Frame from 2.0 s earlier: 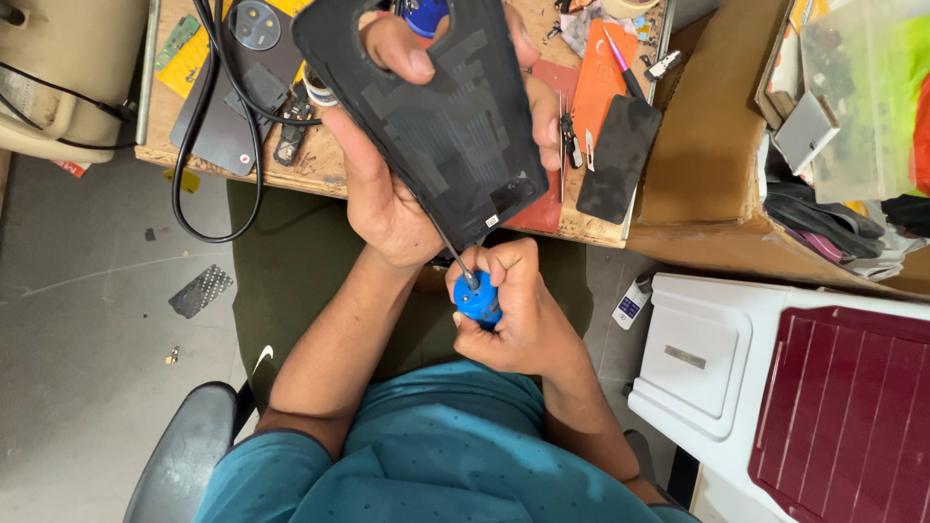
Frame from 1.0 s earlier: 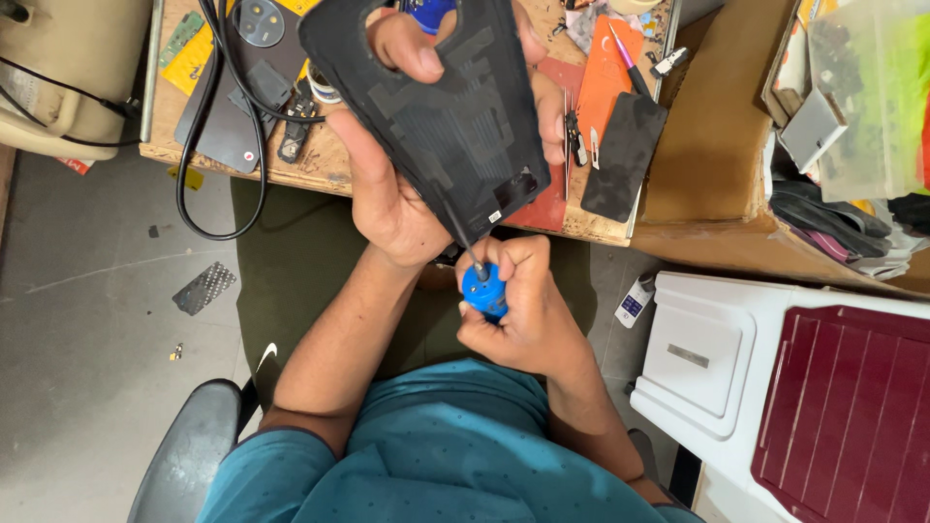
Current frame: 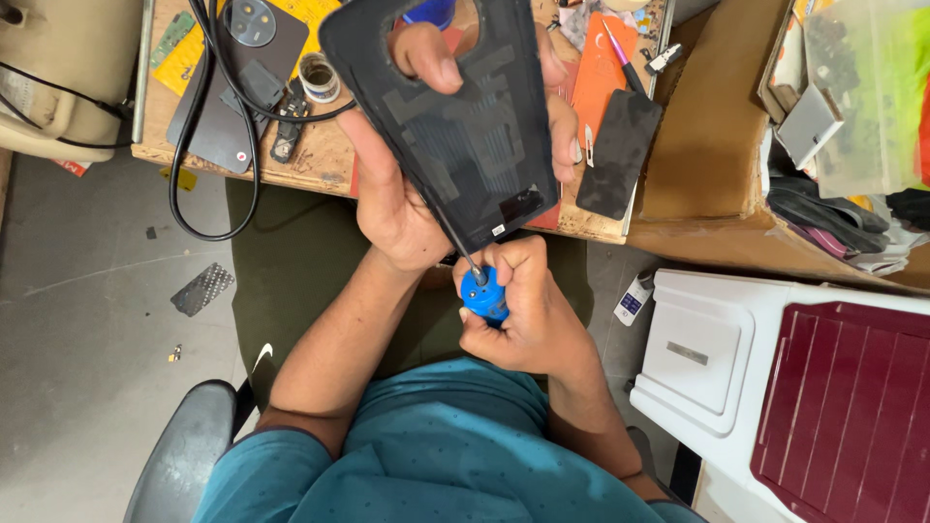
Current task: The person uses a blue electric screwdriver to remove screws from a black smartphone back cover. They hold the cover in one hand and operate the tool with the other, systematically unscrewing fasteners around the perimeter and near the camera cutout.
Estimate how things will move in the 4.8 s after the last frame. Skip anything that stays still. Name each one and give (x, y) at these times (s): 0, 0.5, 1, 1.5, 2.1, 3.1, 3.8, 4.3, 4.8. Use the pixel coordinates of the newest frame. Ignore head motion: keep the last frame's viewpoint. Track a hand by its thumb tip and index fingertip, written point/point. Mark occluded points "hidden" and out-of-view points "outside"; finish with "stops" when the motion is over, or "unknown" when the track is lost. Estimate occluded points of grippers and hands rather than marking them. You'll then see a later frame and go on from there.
black smartphone back cover: (455, 116) (457, 118) (463, 114) (472, 120) (474, 126) (487, 132) (494, 133) (512, 140) (522, 147)
left hand: (338, 126)/(449, 103) (337, 124)/(452, 102) (350, 125)/(459, 102) (364, 139)/(476, 112) (361, 158)/(485, 123) (395, 189)/(495, 147) (410, 191)/(499, 165) (415, 191)/(521, 163) (421, 191)/(524, 168)
right hand: (464, 314)/(495, 275) (464, 313)/(497, 271) (462, 312)/(496, 274) (463, 309)/(497, 272) (460, 314)/(498, 278) (461, 311)/(503, 279) (458, 310)/(503, 282) (465, 310)/(512, 281) (470, 303)/(516, 278)

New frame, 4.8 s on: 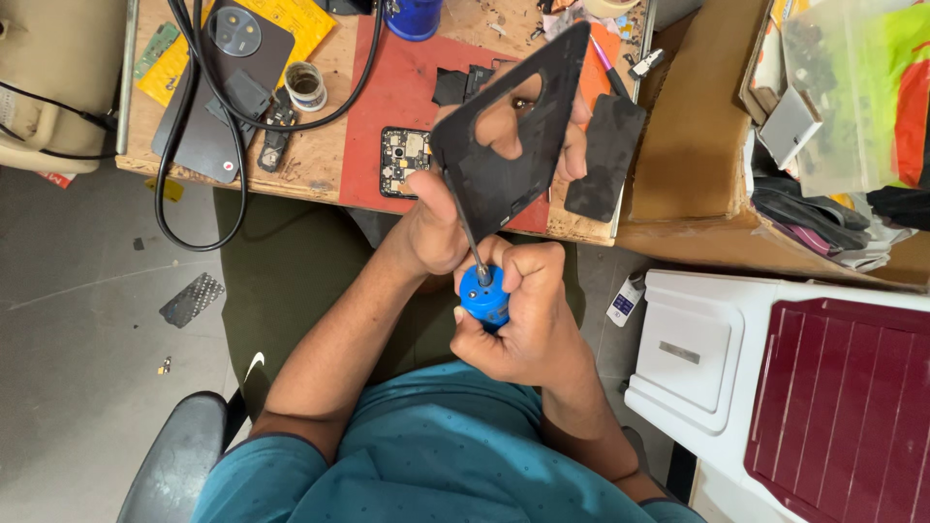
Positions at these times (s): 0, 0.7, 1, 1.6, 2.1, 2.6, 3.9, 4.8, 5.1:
black smartphone back cover: (509, 148) (527, 151) (528, 168) (490, 173) (482, 173) (478, 173) (472, 169) stops
blue electric screwdriver: (485, 292) (498, 287) (507, 273) (490, 269) (484, 268) stops
left hand: (407, 194)/(513, 169) (435, 192)/(581, 156) (435, 133)/(526, 180) (423, 94)/(519, 105) (414, 96)/(511, 107) (412, 97)/(512, 109) (399, 87)/(497, 96) stops
right hand: (463, 305)/(508, 279) (474, 303)/(522, 274) (483, 287)/(530, 256) (468, 276)/(509, 247) (463, 274)/(505, 248) (460, 274)/(501, 245) (468, 276)/(495, 251) stops

